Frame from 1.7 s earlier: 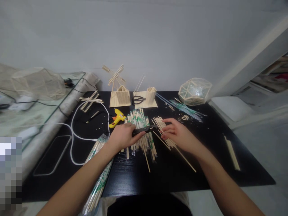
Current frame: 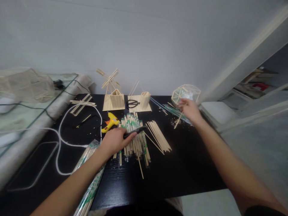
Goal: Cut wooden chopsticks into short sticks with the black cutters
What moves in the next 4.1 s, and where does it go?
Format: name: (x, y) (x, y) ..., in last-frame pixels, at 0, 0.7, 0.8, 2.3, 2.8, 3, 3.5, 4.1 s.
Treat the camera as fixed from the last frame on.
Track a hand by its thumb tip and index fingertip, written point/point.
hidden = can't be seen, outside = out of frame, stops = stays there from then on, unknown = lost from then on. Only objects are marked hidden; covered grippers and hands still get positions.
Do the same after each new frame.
black cutters: (136, 131) (132, 122) (132, 123) (130, 121) (127, 118) (127, 118) (137, 127) (139, 130)
bare wooden chopstick: (179, 118) (152, 145) (152, 146) hidden hidden hidden hidden hidden
bare wooden chopstick: (140, 164) (140, 164) (140, 164) (142, 161) (146, 157) (148, 155) (149, 139) hidden
left hand: (135, 133)/(124, 140) (129, 125)/(120, 136) (129, 125)/(120, 135) (130, 125)/(122, 132) (131, 127)/(124, 134) (132, 129)/(125, 136) (135, 133)/(132, 133) (138, 137)/(132, 135)
right hand: (181, 104)/(176, 100) (144, 134)/(144, 125) (144, 134)/(144, 124) (139, 156)/(138, 151) (141, 152)/(138, 147) (141, 149)/(140, 147) (143, 132)/(143, 140) (145, 132)/(145, 133)

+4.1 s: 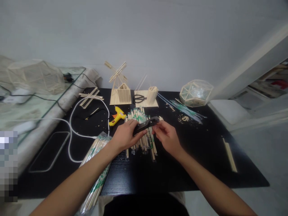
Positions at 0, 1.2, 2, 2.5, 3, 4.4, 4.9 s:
right hand: (153, 126)/(153, 127) (153, 126)/(153, 130) (153, 127)/(153, 131) (153, 129)/(151, 135) (154, 127)/(151, 132) stops

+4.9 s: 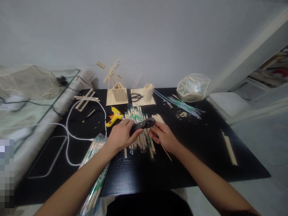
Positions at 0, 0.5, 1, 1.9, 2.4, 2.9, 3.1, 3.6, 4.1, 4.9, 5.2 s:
black cutters: (144, 124) (138, 118) (137, 118) (139, 120) (139, 118) (141, 122) (135, 118) (131, 120) (125, 115) (125, 90) (134, 95)
bare wooden chopstick: (162, 145) (170, 141) (161, 136) (161, 142) (160, 135) hidden hidden hidden hidden (145, 111) (145, 112)
short cut wooden stick: hidden hidden hidden (158, 135) (158, 129) hidden hidden hidden hidden (146, 113) (146, 115)
pile of plastic-wrapped chopsticks: (138, 130) (138, 130) (138, 130) (138, 130) (138, 130) (138, 130) (138, 130) (128, 126) (124, 126) (128, 129) (128, 129)
left hand: (141, 129)/(133, 129) (136, 122)/(128, 132) (136, 122)/(128, 132) (137, 123)/(130, 133) (137, 123)/(130, 132) (143, 131)/(140, 134) (139, 126)/(135, 132) (133, 124)/(129, 129) (127, 121)/(125, 126) (139, 105)/(134, 107) (145, 106)/(140, 104)
right hand: (150, 124)/(149, 129) (157, 119)/(153, 117) (151, 122)/(153, 118) (155, 128)/(153, 128) (155, 121)/(158, 125) (141, 116)/(143, 122) (144, 120)/(144, 121) (123, 144)/(128, 126) (121, 148)/(124, 121) (141, 115)/(137, 113) (139, 119)/(137, 118)

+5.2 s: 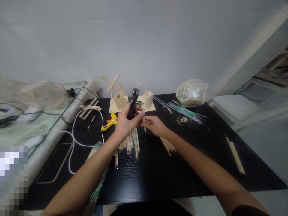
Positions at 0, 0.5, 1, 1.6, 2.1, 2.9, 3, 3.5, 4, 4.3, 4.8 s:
black cutters: (133, 103) (139, 107) (141, 107) (141, 106) (140, 108) (134, 108) (135, 111) (140, 115) (139, 115) (138, 115) (132, 108)
bare wooden chopstick: (144, 119) (145, 123) (145, 123) (145, 123) (146, 123) (145, 122) (145, 122) (145, 124) (145, 124) (145, 125) (152, 125)
short cut wooden stick: (145, 121) (144, 125) (145, 125) (145, 125) (146, 125) (148, 124) stops
left hand: (144, 113)/(139, 112) (146, 117)/(141, 116) (146, 118)/(142, 116) (145, 117)/(143, 116) (145, 118)/(142, 116) (133, 115)/(130, 107) (135, 119)/(130, 111) (139, 122)/(132, 115) (138, 121)/(130, 117) (138, 121)/(129, 118) (130, 114)/(121, 117)
right hand: (139, 125)/(138, 124) (142, 125)/(142, 127) (142, 126)/(145, 128) (143, 126)/(144, 128) (142, 126)/(144, 129) (143, 125)/(142, 128) (142, 125)/(142, 128) (142, 125)/(143, 129) (141, 125)/(142, 129) (141, 125)/(143, 129) (147, 124)/(145, 123)

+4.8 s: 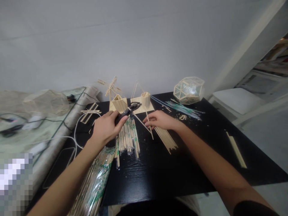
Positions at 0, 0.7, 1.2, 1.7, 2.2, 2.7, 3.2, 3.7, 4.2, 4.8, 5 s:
black cutters: (129, 110) (137, 121) (133, 119) (133, 120) (133, 122) (133, 124) (133, 122) (138, 126) stops
bare wooden chopstick: (150, 125) (149, 131) (144, 128) (142, 127) (144, 132) (143, 132) (145, 131) (155, 146) (156, 148) (164, 122) (185, 108)
left hand: (127, 117)/(119, 119) (133, 127)/(133, 132) (129, 125)/(128, 131) (129, 126)/(128, 130) (128, 128)/(129, 130) (128, 130)/(128, 132) (128, 126)/(126, 135) (133, 129)/(129, 142) (133, 128)/(126, 142) (133, 130)/(126, 140) (134, 130)/(128, 140)
right hand: (145, 125)/(143, 124) (142, 121)/(144, 126) (136, 122)/(137, 123) (137, 122)/(139, 128) (135, 125)/(137, 129) (135, 126)/(137, 132) (135, 124)/(137, 129) (141, 135)/(137, 123) (140, 134)/(136, 124) (159, 115)/(157, 106) (181, 98)/(185, 91)

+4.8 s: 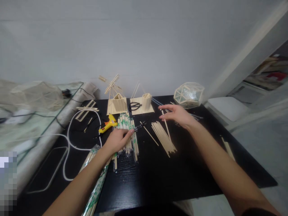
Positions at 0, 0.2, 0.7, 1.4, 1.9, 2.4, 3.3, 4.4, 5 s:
black cutters: (137, 128) (138, 127) (136, 124) (133, 121) (135, 122) (136, 122) (132, 120) stops
bare wooden chopstick: (166, 124) (185, 112) (171, 120) (148, 137) (151, 140) (153, 141) (153, 138) (154, 137) hidden
short cut wooden stick: (151, 136) (151, 136) (151, 136) (151, 136) (151, 136) (151, 136) (151, 136) (151, 136) (145, 136)
left hand: (133, 131)/(125, 141) (134, 131)/(127, 141) (132, 127)/(124, 139) (129, 126)/(126, 129) (133, 128)/(126, 127) (133, 128)/(126, 129) (129, 125)/(125, 133) stops
right hand: (161, 117)/(159, 108) (182, 102)/(186, 96) (168, 109)/(172, 104) (140, 125)/(139, 122) (139, 127)/(140, 125) (140, 127)/(140, 126) (141, 125)/(139, 119) (142, 134)/(140, 130) (145, 133)/(142, 131)

